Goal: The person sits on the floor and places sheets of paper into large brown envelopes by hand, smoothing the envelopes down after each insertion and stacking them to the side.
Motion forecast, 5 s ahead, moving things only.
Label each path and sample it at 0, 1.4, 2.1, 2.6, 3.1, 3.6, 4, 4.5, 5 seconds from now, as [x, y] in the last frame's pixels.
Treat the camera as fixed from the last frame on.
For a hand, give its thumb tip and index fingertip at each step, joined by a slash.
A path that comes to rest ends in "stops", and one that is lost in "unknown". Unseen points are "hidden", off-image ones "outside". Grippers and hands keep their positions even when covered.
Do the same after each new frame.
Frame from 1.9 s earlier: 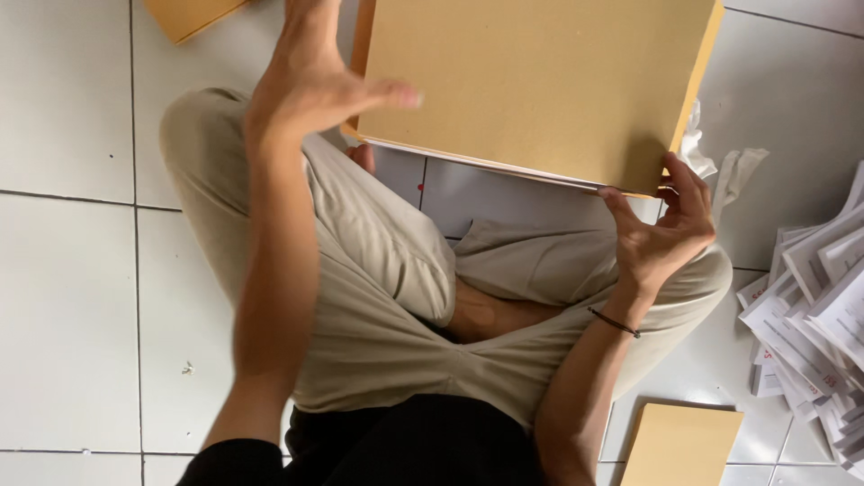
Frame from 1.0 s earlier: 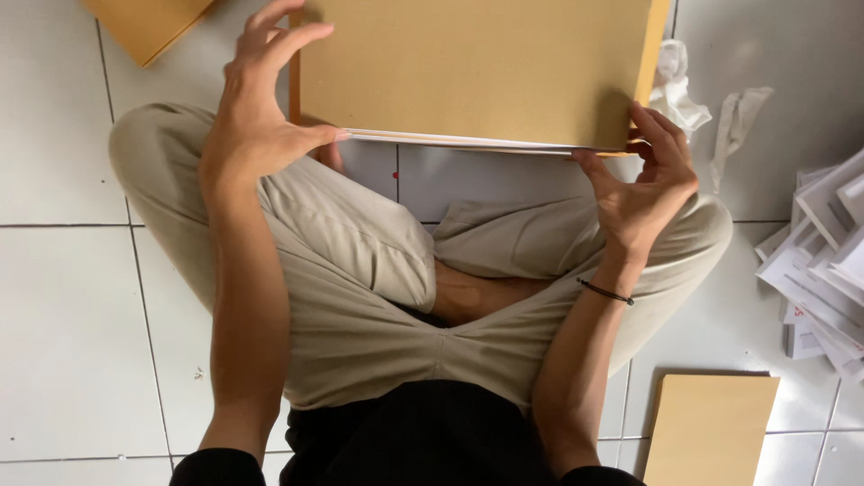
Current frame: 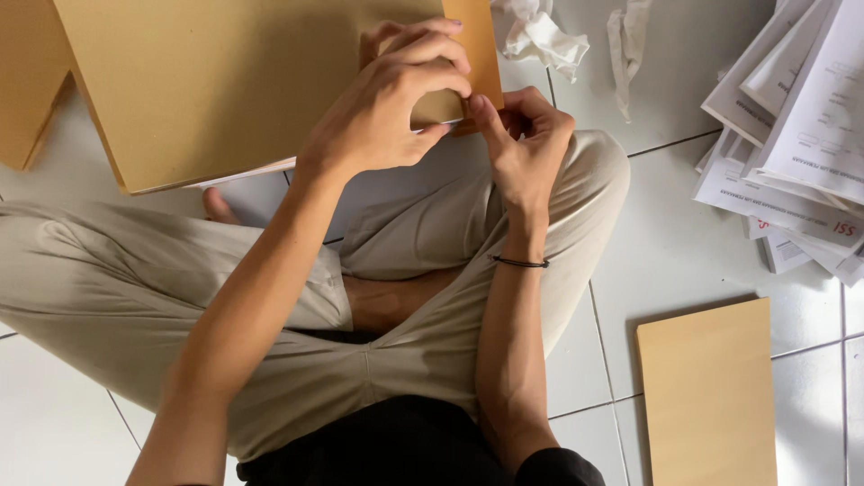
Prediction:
tan-backed paper pad: [257, 65] [256, 64] [228, 37] [231, 47] [241, 40] [243, 36] [248, 34] [250, 34] [243, 37]
left hand: [445, 126]/[455, 104] [438, 124]/[456, 103] [251, 158]/[187, 77] [166, 191]/[128, 143] [162, 198]/[92, 120] [159, 197]/[77, 113] [167, 191]/[89, 135] [168, 191]/[105, 145] [257, 84]/[228, 8]
right hand: [473, 96]/[485, 116] [478, 92]/[488, 120] [506, 92]/[510, 101] [413, 123]/[429, 105] [418, 128]/[441, 92] [425, 124]/[444, 93] [419, 126]/[442, 93] [418, 127]/[441, 91] [303, 120]/[279, 74]

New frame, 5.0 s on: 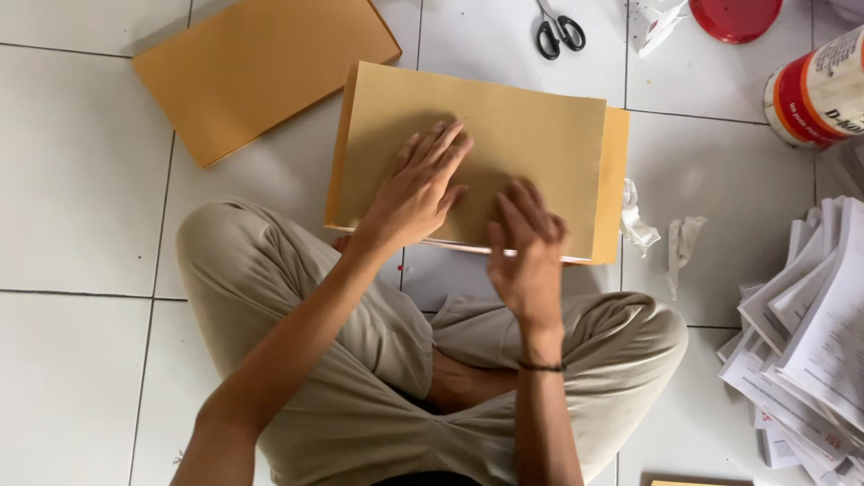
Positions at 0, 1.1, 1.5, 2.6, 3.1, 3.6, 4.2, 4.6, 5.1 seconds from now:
orange-brown envelope sheet: [263, 70] [263, 70] [255, 55] [258, 60] [262, 65] [260, 54] [248, 56] outside [463, 158]
orange-brown envelope sheet: hidden hidden hidden hidden hidden hidden [351, 29] [259, 68] [259, 68]
left hand: [461, 190]/[470, 143] [289, 92]/[293, 79] [291, 132]/[283, 86] [279, 119]/[300, 89] [370, 74]/[400, 29] [366, 64]/[392, 18] [330, 26]/outside [300, 60]/[262, 76] [525, 258]/[533, 222]
right hand: [493, 226]/[496, 194] [521, 172]/[565, 130] [513, 167]/[556, 124] [514, 171]/[553, 127] [521, 179]/[560, 135] [522, 180]/[560, 135] [517, 173]/[558, 127] [544, 172]/[571, 145] [567, 209]/[573, 196]

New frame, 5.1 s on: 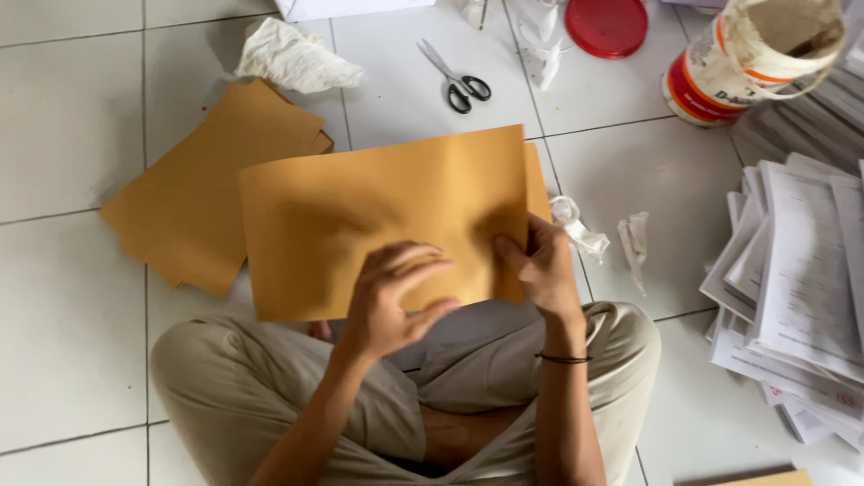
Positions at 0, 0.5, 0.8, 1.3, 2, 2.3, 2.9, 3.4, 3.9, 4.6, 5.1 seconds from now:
orange-brown envelope sheet: [389, 223] [446, 212] [435, 216] [424, 220] [423, 217] [427, 217] [420, 218] [419, 218] [422, 218] [426, 216] [432, 218]
left hand: [456, 300]/[453, 266] [269, 217]/[273, 222] [288, 231]/[283, 225] [294, 256]/[289, 250] [296, 257]/[289, 248] [298, 257]/[287, 247] [300, 256]/[286, 245] [299, 257]/[284, 244] [300, 257]/[285, 244] [300, 256]/[286, 243] [303, 253]/[286, 237]
right hand: [496, 242]/[499, 230] [548, 240]/[549, 225] [537, 236]/[541, 235] [532, 231]/[545, 207] [533, 230]/[548, 206] [533, 229]/[549, 206] [528, 246]/[549, 205] [527, 247]/[550, 206] [530, 248]/[551, 207] [531, 249]/[568, 204] [282, 267]/[282, 224]

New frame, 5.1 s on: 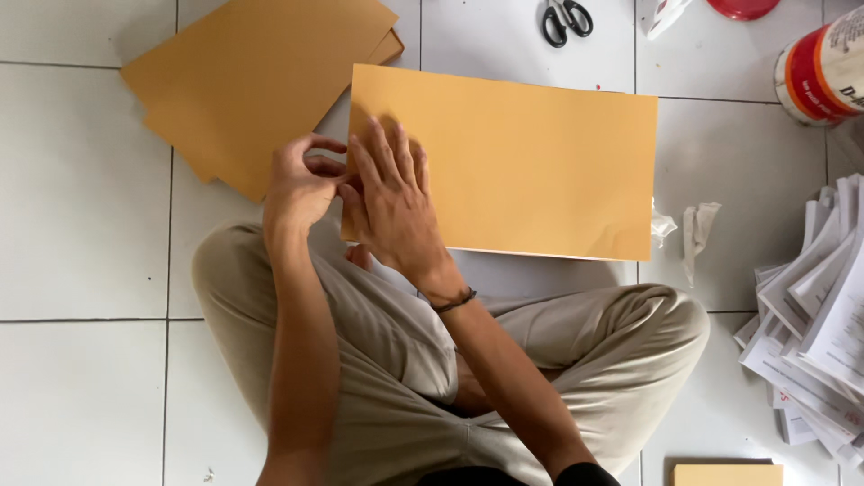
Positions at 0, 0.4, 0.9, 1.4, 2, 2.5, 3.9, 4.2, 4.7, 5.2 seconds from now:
tan-backed paper pad: [840, 304] [840, 304] [840, 304] [840, 304] [840, 304] outside [819, 393] outside outside outside
left hand: [363, 177]/[345, 154] [369, 183]/[346, 151] [527, 187]/[548, 156] [539, 182]/[545, 132] [756, 337]/[778, 338] [751, 344]/[767, 351] [810, 348]/[785, 323] [841, 353]/[812, 325] [740, 447]/[728, 424] [546, 400]/[526, 374]
right hand: [344, 190]/[353, 140] [533, 171]/[567, 123] [539, 172]/[577, 123] [564, 186]/[612, 139] [828, 371]/[802, 362] [841, 356]/[815, 362] [785, 485]/outside outside outside outside

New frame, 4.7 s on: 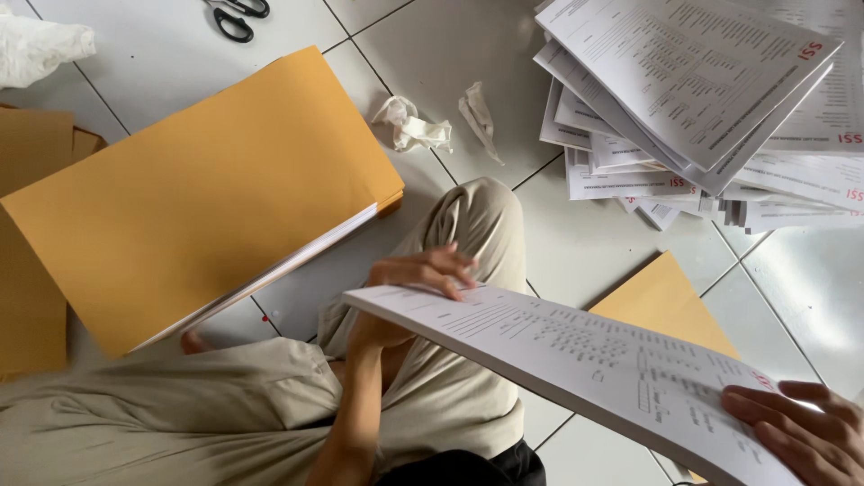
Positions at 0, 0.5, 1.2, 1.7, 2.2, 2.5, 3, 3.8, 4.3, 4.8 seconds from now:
tan-backed paper pad: [594, 371] [431, 377] [178, 264] [164, 170] [198, 186] [194, 188] [200, 186] [203, 184] [186, 194] [189, 196]
left hand: [446, 315]/[461, 293] [269, 393]/[265, 376] [20, 410]/outside [20, 224]/[6, 228] [94, 240]/[73, 246] [69, 249]/[54, 253] [81, 252]/[55, 258] [93, 256]/[17, 243] [129, 348]/[70, 295] [132, 347]/[67, 298]
right hand: outside/[755, 419] [566, 389]/[555, 360] [383, 208]/[386, 160] [305, 151]/[301, 130] [318, 172]/[324, 131] [324, 172]/[324, 127] [323, 170]/[327, 128] [331, 173]/[331, 134] [330, 233]/[322, 144] [331, 228]/[317, 147]

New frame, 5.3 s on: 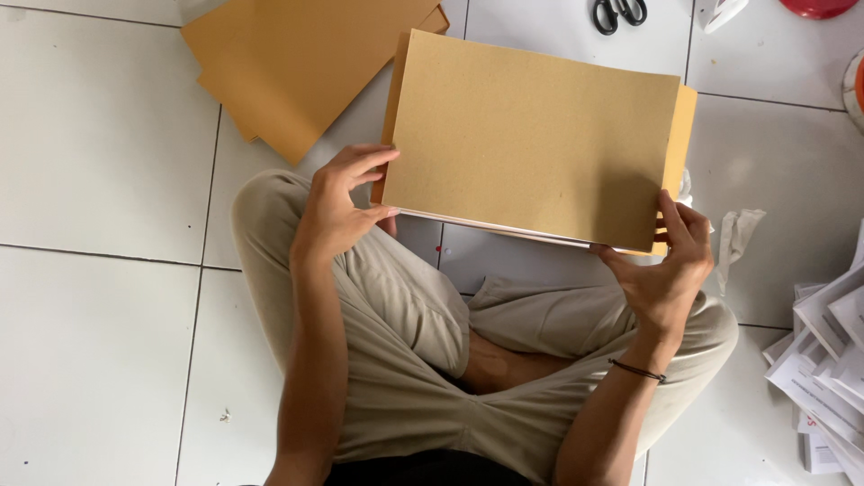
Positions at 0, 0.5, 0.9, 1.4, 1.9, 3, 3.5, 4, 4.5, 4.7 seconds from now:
right hand: [596, 248]/[664, 190] [596, 251]/[665, 190] [591, 253]/[659, 190] [594, 252]/[664, 189] [617, 254]/[664, 202] [616, 250]/[661, 204] [619, 250]/[657, 203] [613, 250]/[659, 202] stops

